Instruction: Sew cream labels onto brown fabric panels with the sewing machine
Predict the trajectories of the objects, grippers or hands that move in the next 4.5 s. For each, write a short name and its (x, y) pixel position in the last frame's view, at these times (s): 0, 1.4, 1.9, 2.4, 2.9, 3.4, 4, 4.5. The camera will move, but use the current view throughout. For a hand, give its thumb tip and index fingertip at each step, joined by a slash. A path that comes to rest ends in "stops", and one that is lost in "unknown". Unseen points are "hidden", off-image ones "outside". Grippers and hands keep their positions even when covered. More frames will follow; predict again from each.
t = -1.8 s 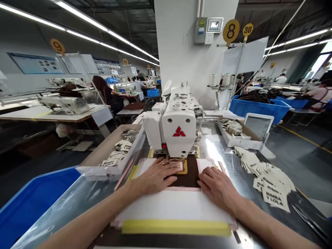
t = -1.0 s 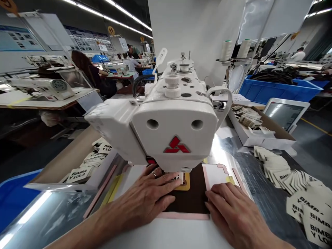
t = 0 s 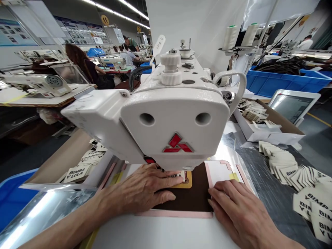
brown fabric panel: (183, 193) (182, 179) (181, 181) (188, 193) (190, 190) (190, 185) stops
cream BIMBA Y LOLA label: (175, 175) hidden (181, 172) (187, 177) stops
left hand: (170, 195)/(184, 180) (171, 181)/(180, 170) (170, 184)/(179, 171) (141, 192)/(148, 191) (160, 205)/(162, 187) (164, 185)/(164, 188) (161, 186)/(165, 193) (164, 172)/(162, 173)
right hand: (216, 197)/(208, 194) (214, 196)/(207, 187) (217, 197)/(208, 189) (226, 201)/(218, 193) (235, 203)/(226, 195) (224, 193)/(217, 192) (234, 190)/(224, 192) (216, 173)/(213, 163)

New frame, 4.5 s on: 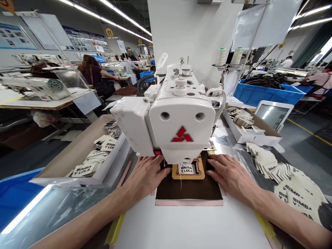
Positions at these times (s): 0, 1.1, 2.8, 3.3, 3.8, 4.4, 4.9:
left hand: (165, 169)/(163, 170) (166, 167)/(163, 172) (164, 186)/(175, 185) unknown
right hand: (211, 169)/(208, 161) (209, 178)/(206, 167) (219, 153)/(209, 145) (208, 136)/(197, 117) (215, 138)/(214, 153) (217, 131)/(207, 130) (210, 199)/(207, 185)

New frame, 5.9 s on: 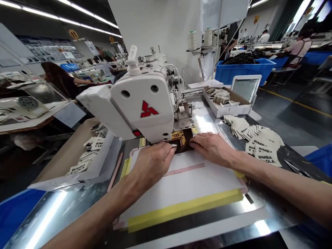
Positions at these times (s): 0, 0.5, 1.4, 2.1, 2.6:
brown fabric panel: (175, 142) (177, 144) (171, 148) (168, 156) (161, 165)
cream BIMBA Y LOLA label: hidden hidden (170, 149) (168, 151) (160, 164)
left hand: (172, 149)/(169, 154) (171, 149)/(168, 153) (168, 168)/(170, 167) (170, 171)/(173, 169) (162, 182)/(162, 182)
right hand: (193, 144)/(191, 146) (192, 162)/(195, 167) (183, 159)/(183, 160) (186, 157)/(176, 154) (183, 169)/(172, 166)

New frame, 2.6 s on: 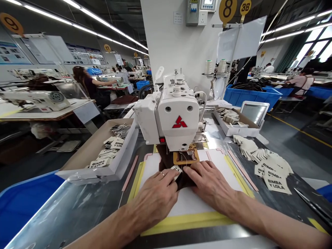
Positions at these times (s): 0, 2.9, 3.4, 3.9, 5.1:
brown fabric panel: (175, 172) hidden hidden hidden (136, 156)
cream BIMBA Y LOLA label: (176, 171) hidden hidden hidden (133, 154)
right hand: (196, 180)/(186, 174) (197, 112)/(189, 112) (196, 111)/(188, 115) (196, 142)/(192, 140) (202, 169)/(199, 178)

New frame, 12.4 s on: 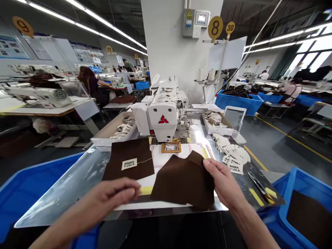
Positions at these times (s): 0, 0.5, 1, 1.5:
brown fabric panel: (184, 181) (185, 195) (179, 207) (179, 205)
right hand: (207, 161)/(202, 166) (162, 223)/(164, 210) (237, 212)/(230, 212) (208, 214)/(205, 226)

